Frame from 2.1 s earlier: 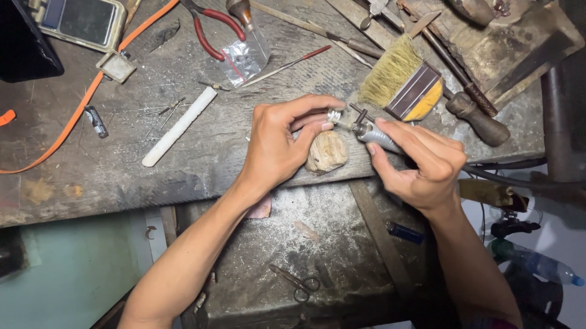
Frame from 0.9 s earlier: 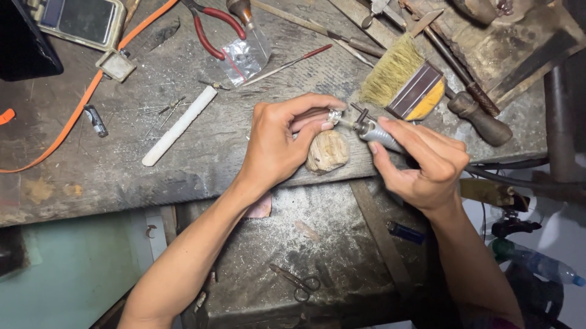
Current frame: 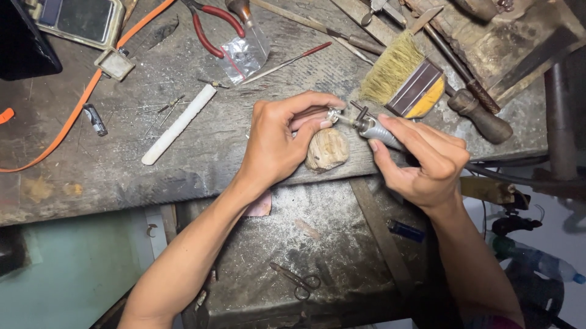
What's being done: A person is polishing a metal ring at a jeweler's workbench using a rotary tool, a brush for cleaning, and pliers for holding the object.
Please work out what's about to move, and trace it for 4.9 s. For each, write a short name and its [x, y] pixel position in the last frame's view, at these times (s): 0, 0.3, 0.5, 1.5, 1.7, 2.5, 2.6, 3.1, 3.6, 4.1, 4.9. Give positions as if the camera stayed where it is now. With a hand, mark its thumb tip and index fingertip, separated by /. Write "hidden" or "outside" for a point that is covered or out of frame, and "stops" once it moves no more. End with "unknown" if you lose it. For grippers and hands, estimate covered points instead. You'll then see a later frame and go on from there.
gray rotary tool handpiece: [382, 134] [381, 136] [380, 137] [382, 133] [382, 132] [382, 135] [382, 133] [382, 133] [396, 131] stops
thin rotary sanding bit: [346, 121] [347, 123] [345, 125] [346, 119] [347, 118] [345, 122] [345, 120] [346, 119] [359, 109] [356, 111] [355, 114]
left hand: [329, 119]/[340, 99] [329, 119]/[339, 99] [330, 119]/[341, 99] [331, 119]/[338, 97] [331, 119]/[338, 99] [332, 124]/[337, 104] [332, 123]/[336, 105] [332, 122]/[336, 102] [331, 120]/[338, 100] [323, 121]/[331, 79] [331, 122]/[331, 77]
right hand: [375, 133]/[378, 120] [370, 136]/[377, 123] [370, 137]/[375, 125] [373, 134]/[377, 119] [374, 133]/[379, 120] [371, 136]/[376, 122] [373, 134]/[378, 122] [374, 135]/[380, 123] [392, 129]/[399, 115] [389, 130]/[397, 116] [389, 134]/[397, 120]

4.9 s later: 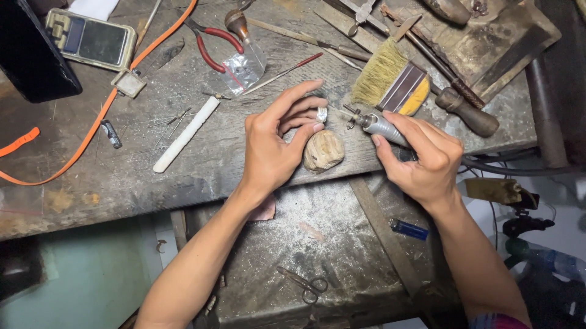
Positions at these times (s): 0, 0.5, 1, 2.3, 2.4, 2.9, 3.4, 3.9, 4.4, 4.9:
gray rotary tool handpiece: [386, 130] [385, 129] [385, 129] [359, 139] [360, 139] [383, 139] [363, 139] [361, 133] [360, 139] [387, 133]
thin rotary sanding bit: [345, 114] [344, 114] [344, 114] [335, 127] [335, 127] [347, 120] [334, 127] [336, 122] [333, 127] [346, 112]
left hand: [322, 121]/[319, 80] [314, 118]/[317, 96] [313, 119]/[314, 96] [326, 128]/[329, 112] [327, 128]/[330, 114] [307, 109]/[320, 94] [326, 127]/[328, 102] [325, 127]/[325, 108] [327, 126]/[327, 109] [320, 119]/[321, 97]
right hand: [378, 131]/[384, 117] [376, 130]/[383, 117] [377, 130]/[384, 114] [359, 143]/[362, 123] [357, 143]/[361, 123] [381, 142]/[385, 125] [361, 144]/[363, 125] [361, 135]/[363, 117] [357, 144]/[361, 123] [381, 133]/[384, 117]

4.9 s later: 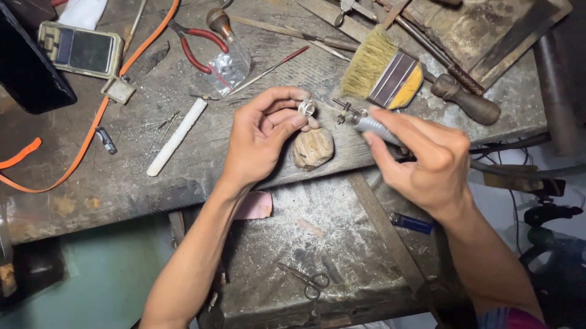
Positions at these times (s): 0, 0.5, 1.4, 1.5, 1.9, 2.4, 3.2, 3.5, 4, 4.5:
silver ring: [307, 108] [300, 107] [262, 195] [266, 196] [258, 178] [260, 186] hidden hidden [236, 174] [199, 155]
yellow-handled paintbrush: [385, 71] [385, 71] [383, 83] [375, 104] [312, 171] [331, 180] [294, 182] [278, 173] [319, 181] [370, 173]
thin rotary sanding bit: [333, 109] [330, 114] [318, 114] stops
left hand: [305, 118]/[305, 95] [306, 123]/[299, 94] [263, 199]/[238, 160] [267, 199]/[246, 161] [256, 180]/[243, 159] [260, 191]/[248, 168] [260, 187]/[264, 170] [254, 175]/[264, 162] [229, 172]/[238, 159] [217, 167]/[209, 139]
right hand: [370, 128]/[372, 112] [362, 127]/[367, 114] [377, 93]/[395, 78] [374, 113]/[397, 69] [354, 185]/[334, 165] [336, 173]/[374, 171] [345, 175]/[321, 160] [306, 163]/[308, 159] [338, 184]/[352, 172] [381, 178]/[407, 150]

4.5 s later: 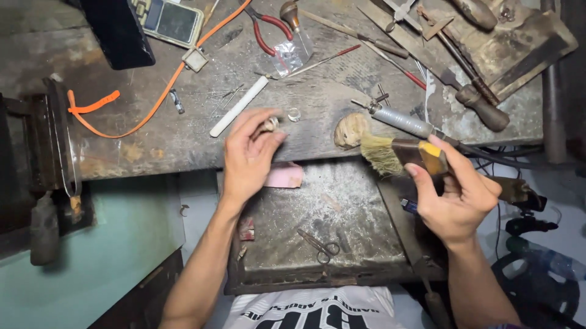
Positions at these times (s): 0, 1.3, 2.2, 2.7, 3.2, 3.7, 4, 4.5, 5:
silver ring: [271, 123] [327, 133] [324, 131] [315, 132] [301, 124] [301, 119] [306, 117] [303, 117] [308, 121]
silver ring: [294, 114] [331, 136] [325, 137] [321, 137] [307, 127] [311, 125] stops
yellow-handled paintbrush: [406, 154] [389, 139] [383, 121] [424, 72] [425, 59] stops
left hand: [283, 135]/[281, 112] [329, 144]/[336, 123] [321, 139]/[330, 105] [316, 143]/[318, 105] [303, 131]/[312, 98] [303, 129]/[314, 97] [301, 136]/[313, 97] [305, 129]/[322, 105] [309, 131]/[328, 106]
right hand: [411, 161]/[438, 141] [409, 145]/[423, 128] [400, 125]/[409, 102] [431, 77]/[453, 40] [432, 83]/[462, 51] [439, 107]/[474, 68] [429, 118]/[449, 82] [405, 116]/[415, 86] [412, 125]/[425, 94]

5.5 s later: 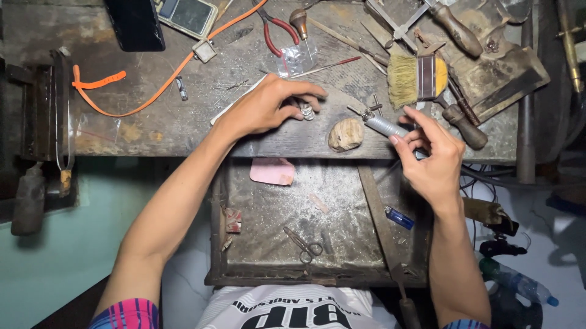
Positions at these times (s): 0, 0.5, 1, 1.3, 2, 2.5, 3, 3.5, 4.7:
gray rotary tool handpiece: [386, 128] [388, 128] [375, 122] [375, 122] [375, 122] [375, 122] [375, 122] [354, 138] [340, 148]
T-shaped chuck key: [376, 106] [376, 106] [376, 106] [376, 106] [376, 106] [373, 99] [397, 104] [370, 141] hidden
thin rotary sanding bit: [354, 110] [354, 111] [353, 109] [354, 110] [354, 110] [354, 110] [354, 110] [334, 130] [325, 137]
left hand: [304, 118]/[327, 96] [306, 123]/[324, 89] [301, 118]/[315, 90] [308, 114]/[308, 109] [308, 117]/[317, 94] [308, 162]/[312, 151] [338, 154]/[340, 138] [347, 133]/[349, 125] [334, 141]/[336, 134]
right hand: [394, 135]/[406, 109] [395, 138]/[408, 111] [381, 116]/[379, 97] [380, 110]/[378, 91] [383, 109]/[377, 95] [376, 109]/[383, 107] [397, 110]/[399, 102] [373, 147]/[373, 140] [341, 152]/[337, 131]

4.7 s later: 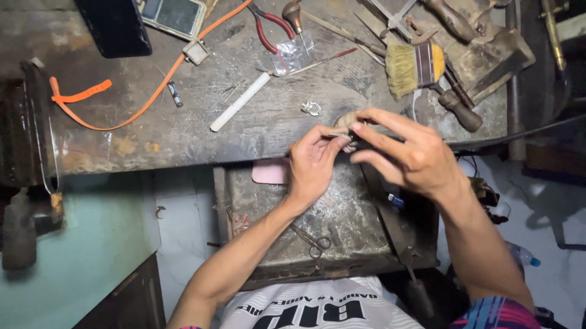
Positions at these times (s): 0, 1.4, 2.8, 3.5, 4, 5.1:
gray rotary tool handpiece: [349, 143] [369, 107] [370, 103] [370, 103] [374, 105] [392, 113]
thin rotary sanding bit: [336, 133] [220, 72] stops
small metal rotary bit: hidden hidden [340, 112] [345, 124] [339, 138] [348, 163]
left hand: [346, 137]/[347, 130] [212, 67]/[220, 59] [341, 114]/[344, 111] [343, 122]/[344, 113] [339, 138]/[335, 113] [351, 165]/[345, 138]
right hand: [357, 149]/[353, 128] [383, 117]/[362, 93] [365, 104]/[365, 88] [366, 104]/[366, 88] [367, 107]/[370, 87] [353, 166]/[358, 192]

